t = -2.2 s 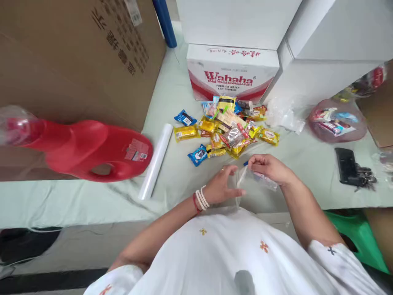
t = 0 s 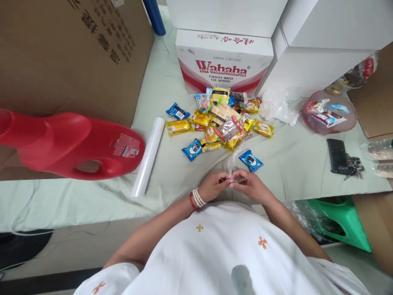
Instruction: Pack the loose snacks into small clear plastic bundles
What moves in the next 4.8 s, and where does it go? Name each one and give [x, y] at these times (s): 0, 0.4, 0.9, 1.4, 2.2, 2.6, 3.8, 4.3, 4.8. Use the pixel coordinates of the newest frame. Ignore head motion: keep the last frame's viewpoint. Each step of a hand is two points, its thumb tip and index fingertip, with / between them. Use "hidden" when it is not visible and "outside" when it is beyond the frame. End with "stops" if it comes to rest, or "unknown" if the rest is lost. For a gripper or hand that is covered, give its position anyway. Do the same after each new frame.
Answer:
clear plastic wrap sheet: [233, 166] [232, 184] [239, 170] [245, 178] [232, 167] [230, 175] [182, 195] [224, 189] [236, 167]
blue snack packet: [251, 161] [251, 161] [251, 161] [251, 161] [251, 161] [251, 161] [193, 150] [304, 136] [266, 184]
blue snack packet: [193, 150] [193, 150] [193, 150] [193, 150] [193, 150] [193, 150] [189, 154] [298, 143] [262, 187]
left hand: [234, 180]/[229, 185] [229, 177]/[223, 184] [235, 176]/[229, 180] [233, 172]/[226, 174] [223, 159]/[227, 166] [212, 161]/[221, 161] [146, 209]/[162, 194] [196, 174]/[215, 165] [209, 165]/[212, 155]
right hand: [232, 183]/[234, 181] [236, 183]/[238, 181] [245, 179]/[247, 181] [257, 180]/[256, 181] [243, 175]/[244, 171] [243, 170]/[244, 169] [197, 152]/[187, 145] [297, 142]/[299, 128] [270, 186]/[256, 176]

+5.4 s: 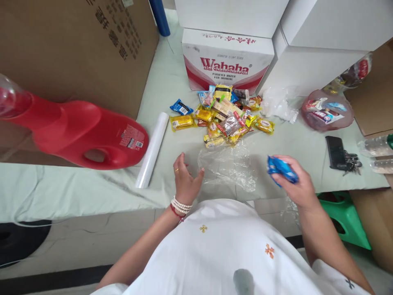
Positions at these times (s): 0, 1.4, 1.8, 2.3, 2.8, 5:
blue snack packet: [283, 168] [229, 163] [231, 165] [227, 167] [226, 168] hidden
blue snack packet: [281, 171] [228, 165] [231, 167] [226, 169] [225, 169] hidden
left hand: [204, 168]/[184, 152] [204, 157]/[212, 151] [224, 172]/[232, 165] [214, 173]/[222, 171] [211, 172]/[211, 172] [198, 171]/[192, 170]
right hand: [271, 175]/[274, 161] [246, 163]/[242, 153] [235, 148]/[232, 145] [235, 177]/[224, 176] [233, 173]/[224, 176] unknown

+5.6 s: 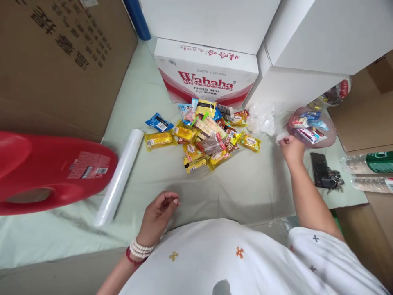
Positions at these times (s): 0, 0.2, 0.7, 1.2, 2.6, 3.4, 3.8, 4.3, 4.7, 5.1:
clear plastic wrap sheet: hidden [257, 161] [208, 184] [211, 181] [211, 188] [217, 206] [214, 201] [209, 203] [222, 202] [223, 203]
left hand: [178, 200]/[177, 198] [194, 197]/[194, 196] [197, 184]/[193, 189] [202, 189]/[201, 189] [196, 178]/[196, 175] [202, 196]/[203, 186] [202, 188]/[198, 190] [179, 196]/[169, 179] [205, 204]/[213, 195] [212, 217]/[216, 192]

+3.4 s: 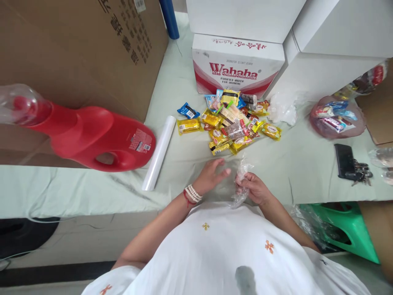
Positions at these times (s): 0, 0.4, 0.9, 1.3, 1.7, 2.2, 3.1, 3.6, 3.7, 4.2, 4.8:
clear plastic wrap sheet: [242, 180] [242, 176] [235, 180] [247, 182] [248, 183] [254, 176] [251, 185] [248, 184] [248, 184] [248, 177] [245, 176]
yellow snack packet: [217, 137] [217, 137] [217, 137] [217, 137] [217, 137] [217, 137] [248, 171] [240, 179] [240, 179] [240, 179] [237, 174]
left hand: [230, 171]/[227, 165] [231, 162]/[225, 166] [208, 171]/[198, 158] [229, 182]/[235, 175] [234, 194]/[237, 173] [235, 188]/[231, 163] [220, 188]/[220, 164] [205, 201]/[228, 183] [206, 199]/[226, 183] [225, 178]/[220, 184] [226, 172]/[226, 168]
right hand: [238, 181]/[237, 180] [261, 177]/[257, 176] [257, 170]/[260, 163] [268, 188]/[268, 183] [259, 176]/[254, 171] [282, 147]/[280, 146] [266, 188]/[257, 182] [269, 201]/[262, 199] [272, 193]/[265, 192] [273, 181]/[269, 186] [242, 170]/[244, 172]

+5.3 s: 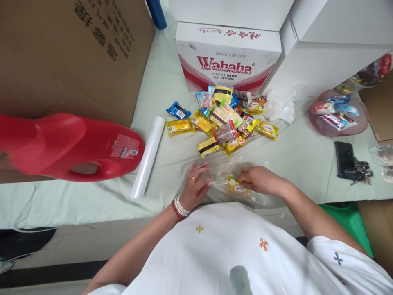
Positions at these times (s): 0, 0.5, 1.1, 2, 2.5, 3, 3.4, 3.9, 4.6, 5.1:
clear plastic wrap sheet: [233, 182] [234, 182] [233, 183] [230, 171] [365, 119] [353, 110] [353, 120] stops
yellow snack packet: [236, 187] [232, 188] [233, 184] [228, 171] [367, 119] [346, 122] [353, 122] stops
clear plastic wrap sheet: hidden hidden hidden hidden hidden hidden hidden [263, 143] [225, 162] [228, 166]
left hand: [208, 182]/[211, 183] [219, 173]/[208, 151] [230, 186]/[235, 191] [231, 175]/[228, 179] [220, 176]/[216, 172] [200, 179]/[195, 175] [193, 176]/[189, 175] [213, 167]/[214, 171] [218, 164]/[215, 165] [214, 166]/[213, 169]
right hand: [240, 183]/[244, 187] [242, 170]/[238, 167] [236, 192]/[231, 195] [231, 188]/[230, 172] [373, 123]/[365, 119] [349, 111]/[350, 121] unknown

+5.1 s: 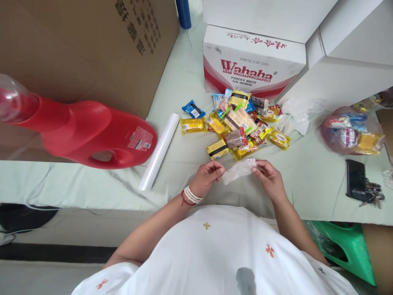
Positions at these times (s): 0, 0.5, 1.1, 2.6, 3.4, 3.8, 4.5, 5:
clear plastic wrap sheet: [238, 170] [241, 171] [251, 170] [242, 172] [242, 182] [235, 179] [210, 169] [223, 175]
left hand: [226, 169]/[223, 172] [228, 170]/[229, 164] [239, 174]/[240, 177] [236, 171]/[235, 180] [234, 185]/[233, 190] [225, 182]/[223, 187] [210, 176]/[207, 180] [209, 180]/[202, 184]
right hand: [253, 170]/[255, 168] [254, 166]/[255, 166] [243, 180]/[242, 180] [253, 186]/[255, 188] [246, 182]/[250, 165] [249, 173]/[248, 174] [244, 174]/[242, 176] [243, 173]/[242, 177]

